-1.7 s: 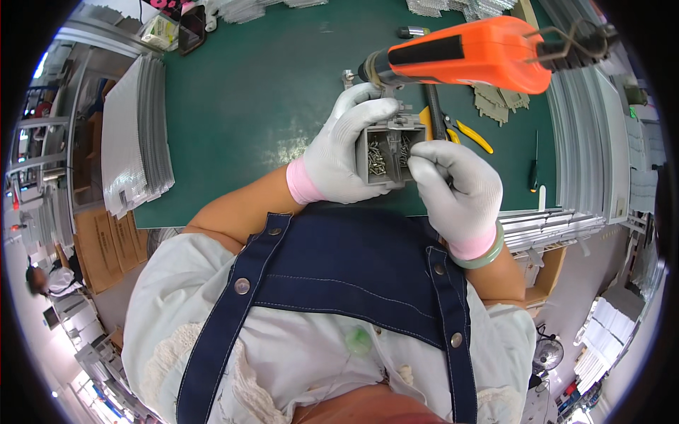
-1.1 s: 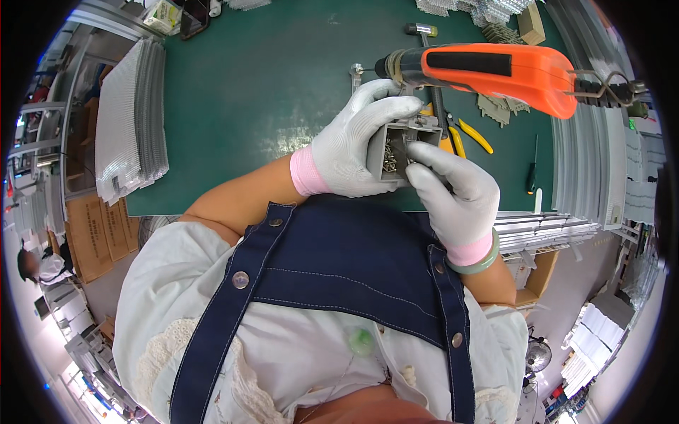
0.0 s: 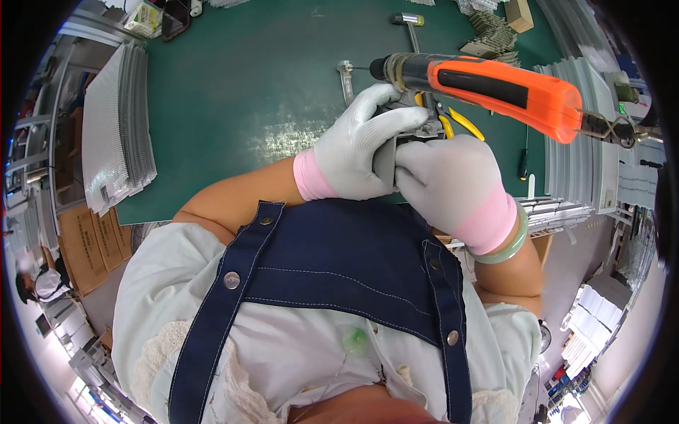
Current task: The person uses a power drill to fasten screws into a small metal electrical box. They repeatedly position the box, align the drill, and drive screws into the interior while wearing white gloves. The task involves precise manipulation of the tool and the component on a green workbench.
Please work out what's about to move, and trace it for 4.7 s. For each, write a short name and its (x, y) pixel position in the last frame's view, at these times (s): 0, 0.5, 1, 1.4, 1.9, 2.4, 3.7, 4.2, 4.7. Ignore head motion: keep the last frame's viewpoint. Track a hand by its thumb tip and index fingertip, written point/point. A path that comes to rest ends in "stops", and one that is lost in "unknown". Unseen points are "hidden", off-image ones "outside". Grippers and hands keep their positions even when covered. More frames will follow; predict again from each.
orange and black electric screwdriver: (477, 85) (478, 71) (479, 70) (478, 59) (494, 53) (496, 55) (501, 70) stops
grey two-compartment screw box: (399, 155) (408, 152) (409, 150) (408, 147) (411, 143) (415, 143) (425, 154) stops
left hand: (408, 170)/(430, 115) (412, 176)/(425, 108) (407, 176)/(423, 102) (410, 172)/(426, 97) (416, 177)/(434, 88) (419, 177)/(439, 89) (426, 181)/(446, 102) (422, 180)/(445, 105) (421, 188)/(443, 101)
right hand: (407, 168)/(410, 169) (428, 171)/(427, 162) (424, 186)/(410, 161) (425, 180)/(427, 152) (432, 157)/(423, 133) (436, 169)/(429, 152) (421, 217)/(434, 165) (421, 199)/(430, 167) (437, 180)/(436, 165)

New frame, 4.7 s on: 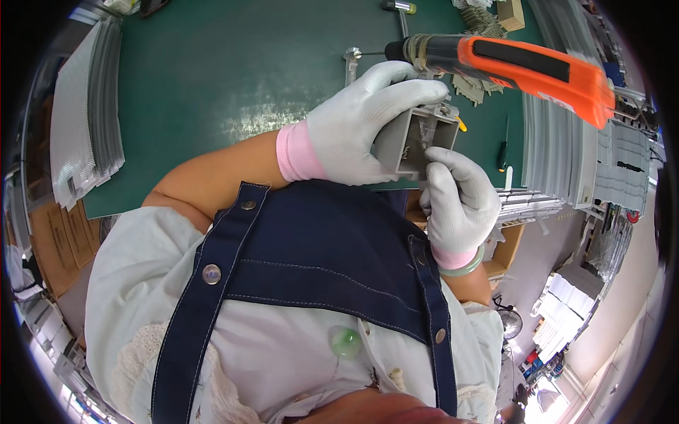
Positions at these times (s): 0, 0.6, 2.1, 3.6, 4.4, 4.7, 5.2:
orange and black electric screwdriver: (503, 66) hidden (523, 53) (542, 32) (526, 16) (600, 88) (540, 211)
grey two-compartment screw box: (418, 142) (415, 76) (447, 134) (453, 127) (459, 101) (484, 173) (470, 252)
left hand: (407, 175)/(440, 89) (419, 133)/(436, 24) (437, 168)/(469, 79) (434, 176)/(470, 67) (448, 151)/(481, 55) (451, 220)/(512, 98) (448, 277)/(494, 225)
right hand: (426, 168)/(425, 153) (438, 161)/(440, 149) (523, 150)/(541, 112) (489, 32)/(490, 24) (474, 19)/(478, 17) (543, 74)/(550, 65) (504, 211)/(513, 204)

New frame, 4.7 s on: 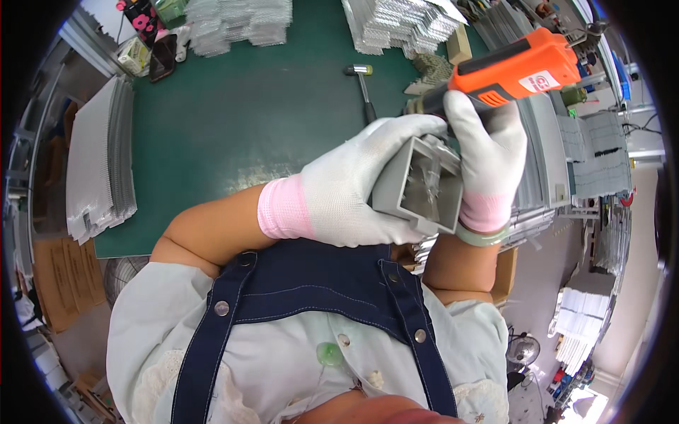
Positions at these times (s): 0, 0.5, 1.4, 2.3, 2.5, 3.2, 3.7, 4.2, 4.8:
orange and black electric screwdriver: (499, 77) (505, 214) (489, 191) (486, 194) (491, 198) (495, 195) (492, 213) (508, 222) (479, 83)
grey two-compartment screw box: (421, 183) (445, 267) (441, 240) (444, 245) (441, 257) (443, 250) (447, 263) (457, 279) (426, 150)
left hand: (404, 229)/(431, 119) (430, 294)/(464, 239) (429, 262)/(451, 218) (435, 280)/(451, 227) (429, 275)/(446, 226) (437, 269)/(452, 222) (434, 280)/(462, 231) (449, 296)/(481, 244) (390, 163)/(423, 107)
right hand: (446, 91)/(458, 82) (470, 224)/(480, 217) (462, 202)/(465, 198) (457, 208)/(460, 201) (458, 207)/(462, 200) (461, 206)/(463, 201) (483, 223)/(483, 216) (474, 281)/(473, 268) (467, 151)/(459, 133)

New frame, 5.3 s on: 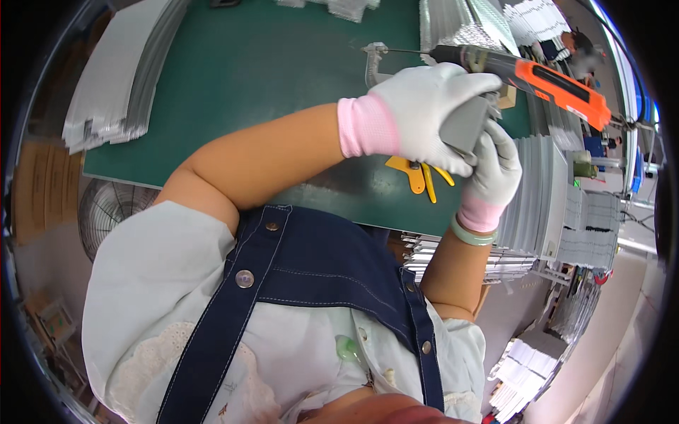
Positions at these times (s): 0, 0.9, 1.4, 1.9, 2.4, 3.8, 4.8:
orange and black electric screwdriver: (522, 76) (467, 115) (466, 113) (467, 109) (476, 100) stops
grey two-compartment screw box: (467, 127) (416, 143) (411, 144) (407, 141) (417, 140) stops
left hand: (460, 164)/(492, 80) (407, 159)/(440, 121) (404, 159)/(435, 121) (406, 163)/(432, 116) (410, 164)/(439, 107) (408, 153)/(440, 106) (407, 164)/(438, 107)
right hand: (479, 135)/(481, 119) (417, 158)/(417, 145) (414, 157)/(417, 146) (411, 154)/(412, 145) (429, 159)/(433, 147) (428, 161)/(434, 154) (438, 163)/(439, 157)

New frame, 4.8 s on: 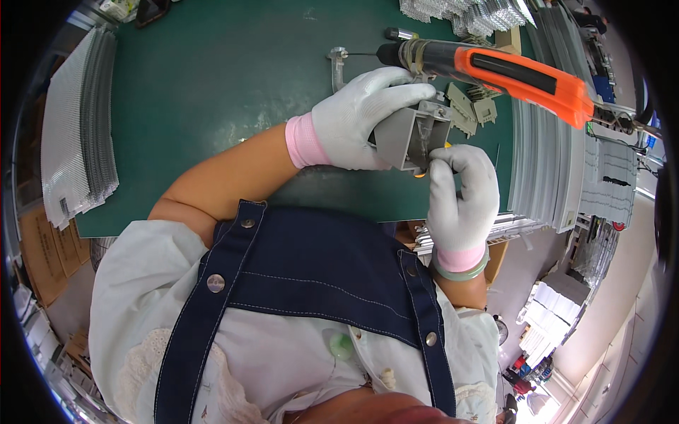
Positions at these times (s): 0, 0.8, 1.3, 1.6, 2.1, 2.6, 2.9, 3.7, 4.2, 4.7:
orange and black electric screwdriver: (486, 70) (487, 69) (498, 67) (515, 75) (492, 106) (495, 88) (496, 88) (497, 88) (496, 84) (498, 94)
grey two-compartment screw box: (413, 137) (415, 138) (421, 144) (428, 150) (413, 162) (421, 157) stops
left hand: (400, 160)/(429, 90) (403, 161)/(432, 89) (411, 182)/(444, 90) (413, 184)/(454, 96) (403, 175)/(443, 124) (407, 170)/(443, 110) (406, 168)/(443, 109) (405, 175)/(441, 110) (407, 171)/(440, 105) (404, 175)/(444, 114)
right hand: (436, 165)/(437, 159) (431, 164)/(436, 151) (449, 194)/(459, 162) (458, 183)/(460, 152) (420, 177)/(416, 176) (443, 186)/(444, 171) (443, 186)/(444, 170) (440, 181)/(447, 175) (443, 201)/(447, 174) (444, 183)/(443, 177)

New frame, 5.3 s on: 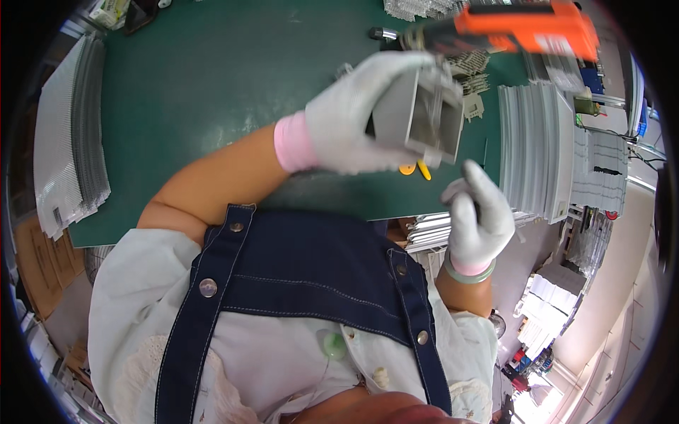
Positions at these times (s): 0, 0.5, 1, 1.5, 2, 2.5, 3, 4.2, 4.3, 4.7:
orange and black electric screwdriver: (499, 30) (508, 92) (482, 96) (484, 90) (485, 92) (487, 94) (488, 95) (483, 103) (483, 97) (485, 87)
grey two-compartment screw box: (420, 114) (417, 157) (405, 155) (412, 155) (415, 158) (411, 159) (415, 160) (403, 160) (405, 157) (412, 156)
left hand: (414, 160)/(436, 63) (408, 172)/(449, 111) (397, 174)/(431, 118) (397, 171)/(429, 113) (402, 177)/(431, 114) (398, 174)/(434, 118) (396, 175)/(433, 113) (392, 177)/(429, 125) (393, 172)/(429, 119) (393, 169)/(430, 113)
right hand: (449, 192)/(460, 157) (430, 178)/(418, 163) (417, 169)/(411, 165) (430, 181)/(432, 170) (430, 181)/(433, 175) (428, 175)/(435, 183) (420, 177)/(430, 176) (410, 177)/(407, 172) (412, 174)/(408, 166) (436, 188)/(437, 170)

